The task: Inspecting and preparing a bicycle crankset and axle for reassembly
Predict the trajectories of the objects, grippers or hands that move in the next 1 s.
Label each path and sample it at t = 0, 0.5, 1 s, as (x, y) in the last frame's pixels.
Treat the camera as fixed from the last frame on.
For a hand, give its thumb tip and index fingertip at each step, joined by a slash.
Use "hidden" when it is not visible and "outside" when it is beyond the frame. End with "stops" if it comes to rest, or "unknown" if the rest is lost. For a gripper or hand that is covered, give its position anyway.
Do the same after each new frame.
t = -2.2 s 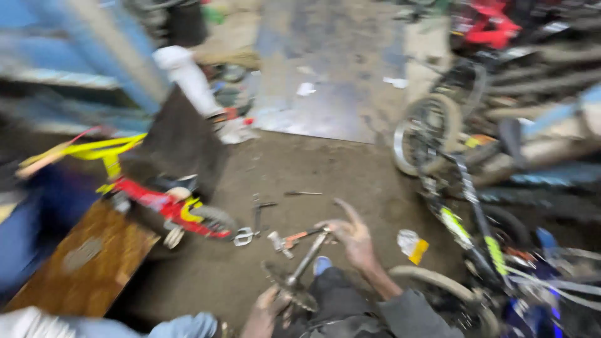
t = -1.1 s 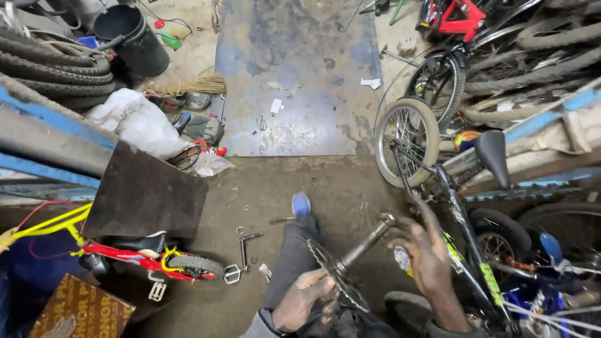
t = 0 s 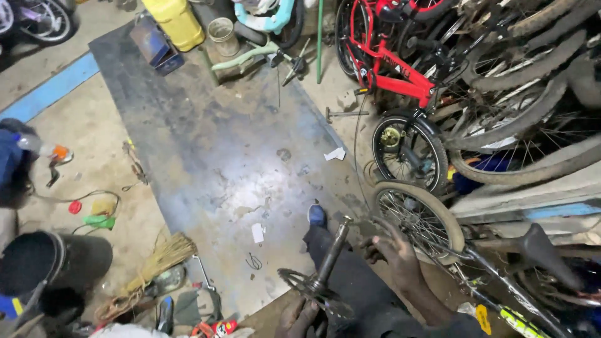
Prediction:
metal axle with chainring: (317, 285) (296, 135) (299, 70)
left hand: (317, 296)/(320, 302) (291, 144)/(304, 144) (291, 71)/(293, 83)
right hand: (376, 237)/(372, 217) (354, 111)/(352, 105) (362, 81)/(373, 75)

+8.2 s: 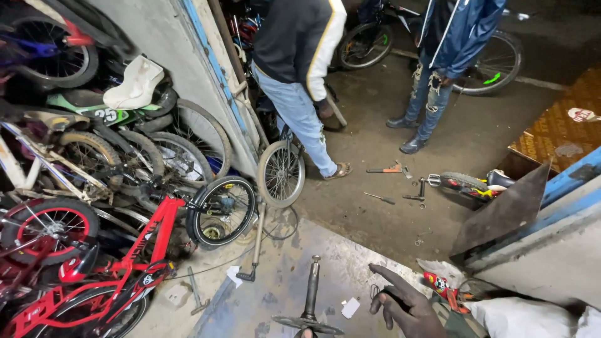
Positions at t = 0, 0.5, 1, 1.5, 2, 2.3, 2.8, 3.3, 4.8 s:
metal axle with chainring: hidden hidden (315, 294) (320, 300) (317, 311) (300, 304) (284, 303) (275, 311) (299, 317)
right hand: (383, 292)/(372, 265) (382, 290)/(371, 264) (393, 286)/(378, 262) (390, 290)/(365, 268) (388, 295)/(360, 274) (374, 282)/(334, 269) (342, 283)/(304, 279) (343, 270)/(302, 276) (383, 317)/(357, 306)

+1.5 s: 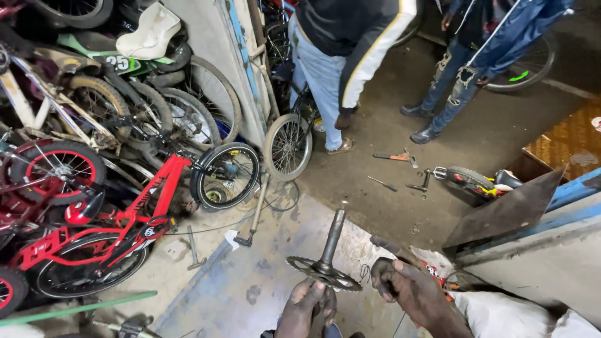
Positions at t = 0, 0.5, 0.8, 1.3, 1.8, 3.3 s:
metal axle with chainring: (324, 266) (319, 275) (305, 266) (289, 263) (280, 269) (296, 281)
left hand: (324, 276)/(333, 280) (321, 292)/(332, 286) (306, 285)/(314, 294) (290, 286)/(297, 286) (286, 290)/(274, 311) (285, 299)/(296, 287)
right hand: (396, 263)/(373, 241) (396, 267)/(369, 245) (386, 252)/(345, 236) (358, 247)/(317, 241) (357, 237)/(313, 238) (383, 288)/(357, 276)

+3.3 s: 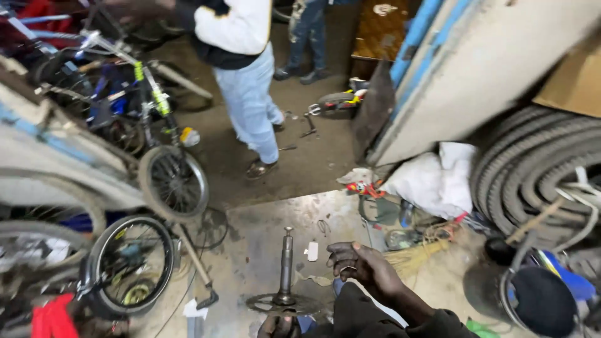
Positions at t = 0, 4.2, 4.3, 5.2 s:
metal axle with chainring: (284, 296) hidden (397, 160) (389, 184)
right hand: (354, 244)/(329, 251) (439, 120)/(434, 115) (452, 126)/(445, 121) (424, 141)/(411, 140)

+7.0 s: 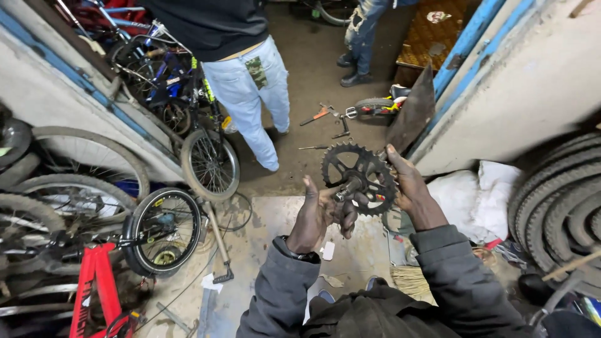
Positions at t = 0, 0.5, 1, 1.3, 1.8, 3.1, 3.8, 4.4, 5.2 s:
metal axle with chainring: (359, 179) (350, 186) (344, 199) (342, 202) (332, 200) (320, 206) (319, 200) (315, 202) (322, 210)
left hand: (302, 178)/(362, 198) (327, 195)/(350, 201) (329, 206)/(340, 222) (327, 212)/(337, 225) (319, 213)/(328, 220) (303, 211)/(310, 213) (302, 211)/(312, 210) (303, 214)/(301, 207) (312, 224)/(305, 226)
right hand: (382, 143)/(373, 156) (404, 155)/(397, 153) (409, 165)/(402, 160) (405, 169)/(394, 159) (391, 177)/(384, 166) (383, 195)/(372, 173) (352, 184)/(343, 192) (352, 184)/(343, 186) (354, 191)/(349, 190)

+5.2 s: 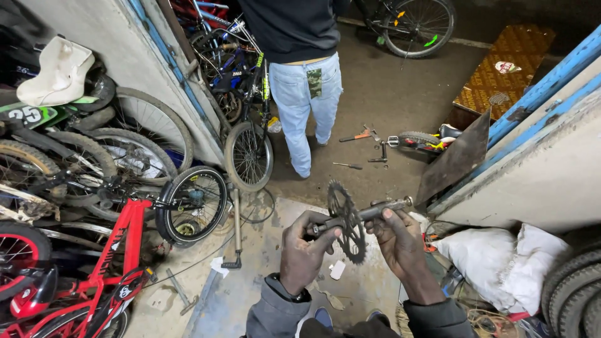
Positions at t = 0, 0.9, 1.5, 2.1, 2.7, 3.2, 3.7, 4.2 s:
metal axle with chainring: (350, 221) (371, 219) (366, 213) (362, 214) (348, 207) (352, 220) (348, 228) (339, 226)
left hand: (340, 228)/(332, 229) (336, 217)/(337, 207) (333, 214)/(333, 204) (332, 216)/(335, 206) (329, 220)/(329, 213) (332, 240)/(329, 226) (332, 230)/(339, 222) (321, 234)/(327, 226)
right hand: (384, 212)/(379, 210) (392, 206)/(385, 203) (390, 203)/(384, 198) (381, 221)/(372, 215) (374, 208)/(372, 201) (369, 214)/(366, 209) (364, 217)/(362, 213) (365, 217)/(360, 211)

